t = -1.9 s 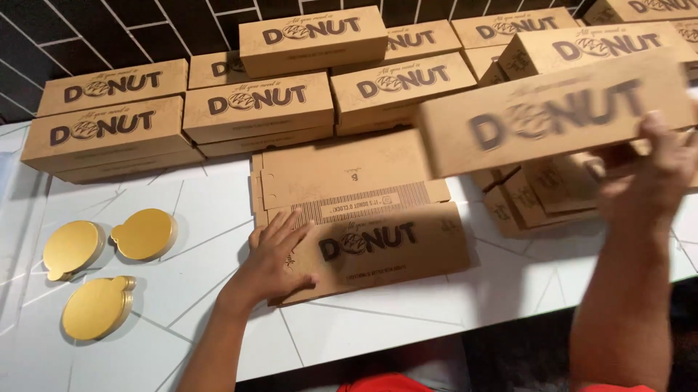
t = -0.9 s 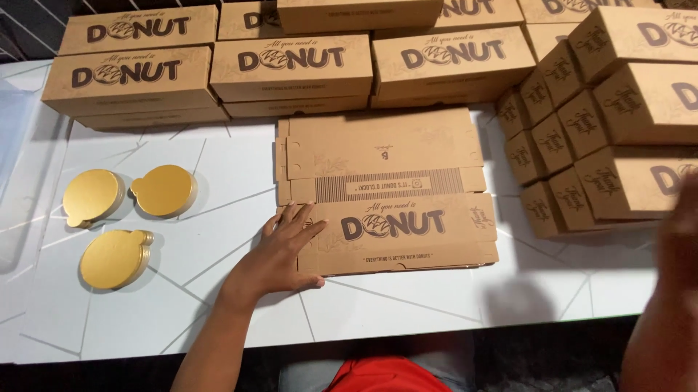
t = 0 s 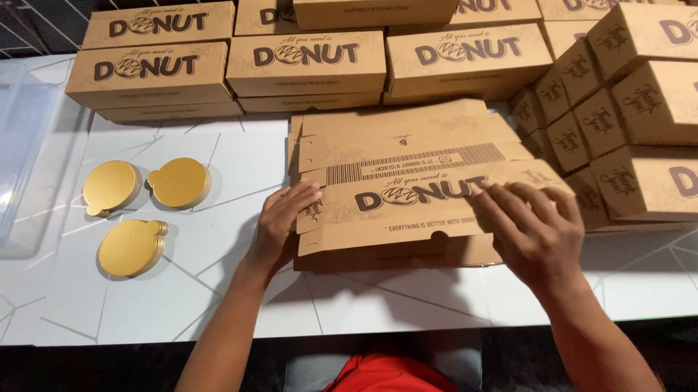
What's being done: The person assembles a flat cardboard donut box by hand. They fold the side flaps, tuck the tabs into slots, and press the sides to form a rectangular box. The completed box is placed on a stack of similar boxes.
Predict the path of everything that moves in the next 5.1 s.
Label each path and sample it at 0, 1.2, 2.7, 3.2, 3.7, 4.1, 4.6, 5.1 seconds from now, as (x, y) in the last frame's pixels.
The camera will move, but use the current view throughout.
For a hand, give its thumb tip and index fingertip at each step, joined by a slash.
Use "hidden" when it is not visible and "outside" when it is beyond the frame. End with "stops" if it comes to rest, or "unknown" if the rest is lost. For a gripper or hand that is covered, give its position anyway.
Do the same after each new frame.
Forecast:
flat cardboard donut box blank: (420, 176) (388, 214) (389, 223) (386, 227) (391, 217) (396, 219) stops
left hand: (310, 210)/(318, 195) (351, 180)/(344, 124) (351, 160)/(348, 146) (344, 156)/(344, 144) (337, 197)/(367, 178) (377, 201)/(373, 172) (381, 204)/(382, 171) (379, 207)/(380, 175)
right hand: (497, 198)/(474, 191) (417, 144)/(410, 138) (423, 165)/(419, 146) (424, 173)/(426, 150) (438, 189)/(416, 175) (395, 208)/(392, 177) (398, 210)/(397, 174) (405, 214)/(400, 180)

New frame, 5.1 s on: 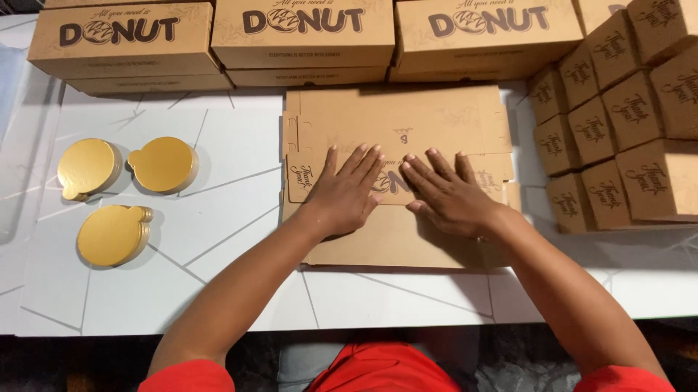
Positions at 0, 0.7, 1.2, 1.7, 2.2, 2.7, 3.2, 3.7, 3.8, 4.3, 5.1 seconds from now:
flat cardboard donut box blank: (399, 210) (400, 210) (401, 196) (399, 196) (400, 196) (401, 195) (397, 165) (395, 161) (394, 156) stops
left hand: (381, 196)/(382, 162) (361, 259)/(377, 209) (361, 214)/(372, 192) (372, 227)/(357, 179) (376, 231)/(358, 176) (350, 204)/(356, 156) (332, 126)/(361, 89) (347, 225)/(355, 201) (346, 216)/(349, 203) (362, 141)/(338, 130) (353, 169)/(342, 133)
right hand: (407, 205)/(404, 166) (430, 260)/(426, 243) (445, 229)/(419, 206) (428, 238)/(428, 201) (423, 242)/(423, 203) (429, 247)/(422, 214) (442, 232)/(410, 200) (438, 224)/(414, 207) (433, 225)/(410, 203) (417, 139)/(416, 124) (422, 172)/(425, 137)

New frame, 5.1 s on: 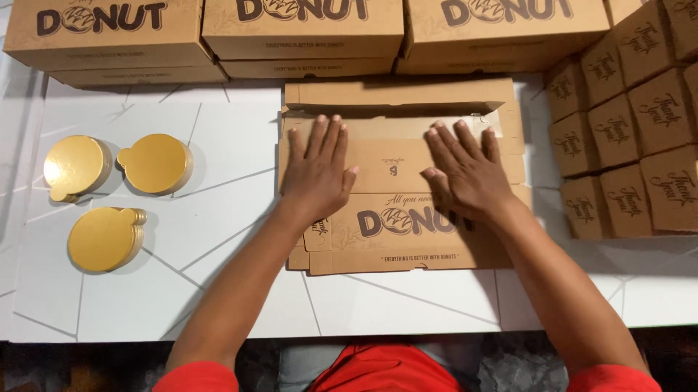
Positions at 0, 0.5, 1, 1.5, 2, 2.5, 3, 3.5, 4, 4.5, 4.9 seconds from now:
flat cardboard donut box blank: (397, 150) (396, 151) (397, 151) (396, 150) (396, 147) (392, 175) (387, 157) (381, 160) stops
left hand: (355, 169)/(343, 130) (338, 172)/(326, 136) (331, 171)/(326, 136) (340, 172)/(337, 136) (326, 191)/(306, 127) (312, 260)/(308, 221) (303, 237)/(304, 234) (415, 216)/(405, 170) (426, 224)/(418, 155) (426, 222)/(418, 155) (425, 215)/(419, 159)
right hand: (428, 172)/(431, 134) (438, 176)/(443, 138) (448, 173)/(451, 137) (443, 175)/(446, 140) (449, 198)/(477, 118) (467, 246)/(466, 222) (493, 219)/(483, 210) (473, 240)/(465, 222) (474, 245)/(510, 206) (463, 245)/(452, 214) (445, 208)/(446, 170)

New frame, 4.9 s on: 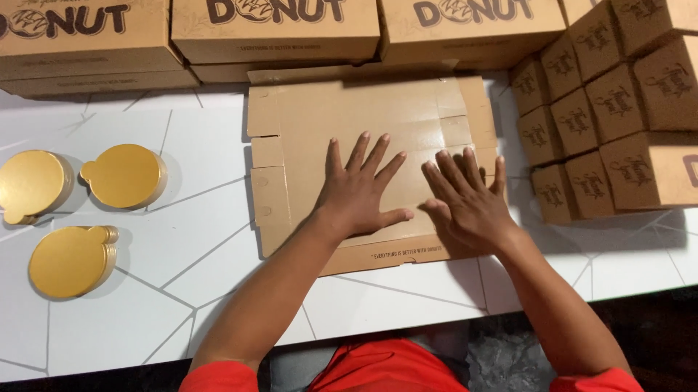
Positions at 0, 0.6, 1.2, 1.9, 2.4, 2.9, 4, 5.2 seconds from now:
left hand: (412, 211)/(402, 156) (385, 174)/(368, 134) stops
right hand: (428, 203)/(427, 166) (406, 214)/(417, 168) (420, 196)/(424, 155) (420, 199)/(420, 161) (422, 195)/(427, 156) (427, 224)/(429, 187) (438, 236)/(434, 201) (439, 249)/(435, 213)

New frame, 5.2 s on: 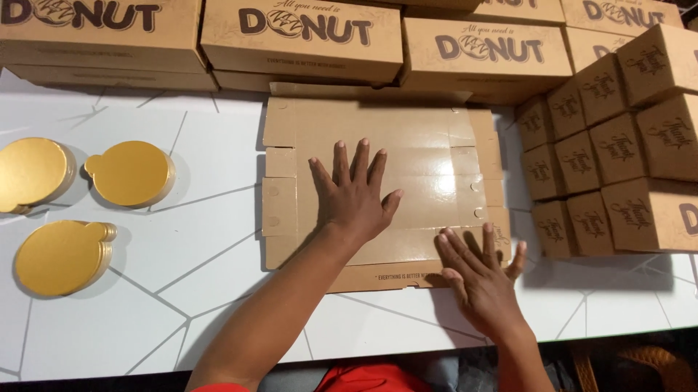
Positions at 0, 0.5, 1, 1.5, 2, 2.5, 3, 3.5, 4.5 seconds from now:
right hand: (446, 273)/(443, 236) (450, 260)/(450, 222) (439, 269)/(433, 234) (457, 264)/(453, 229) (438, 269)/(436, 230) (452, 241)/(476, 207) (450, 236)/(485, 200) (448, 244)/(442, 215) (444, 229)/(445, 195)

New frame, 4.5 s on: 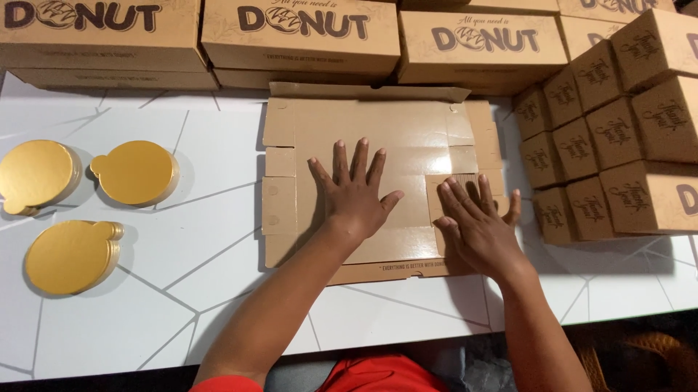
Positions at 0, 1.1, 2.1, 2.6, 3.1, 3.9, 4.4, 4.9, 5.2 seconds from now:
flat cardboard donut box blank: (372, 175) (371, 175) (372, 175) (372, 175) (371, 175) (369, 188) (368, 198) stops
left hand: (398, 191)/(379, 154) (399, 190)/(380, 154) (400, 188)/(382, 153) (400, 190)/(380, 154) (399, 190)/(380, 154) (385, 213)/(379, 171) (380, 231)/(379, 178) stops
right hand: (442, 221)/(442, 187) (443, 218)/(440, 183) (439, 228)/(425, 205) (439, 220)/(435, 190) (437, 225)/(428, 201) (436, 237)/(424, 215) (441, 242)/(432, 230) (440, 229)/(436, 206) (450, 210)/(477, 170)

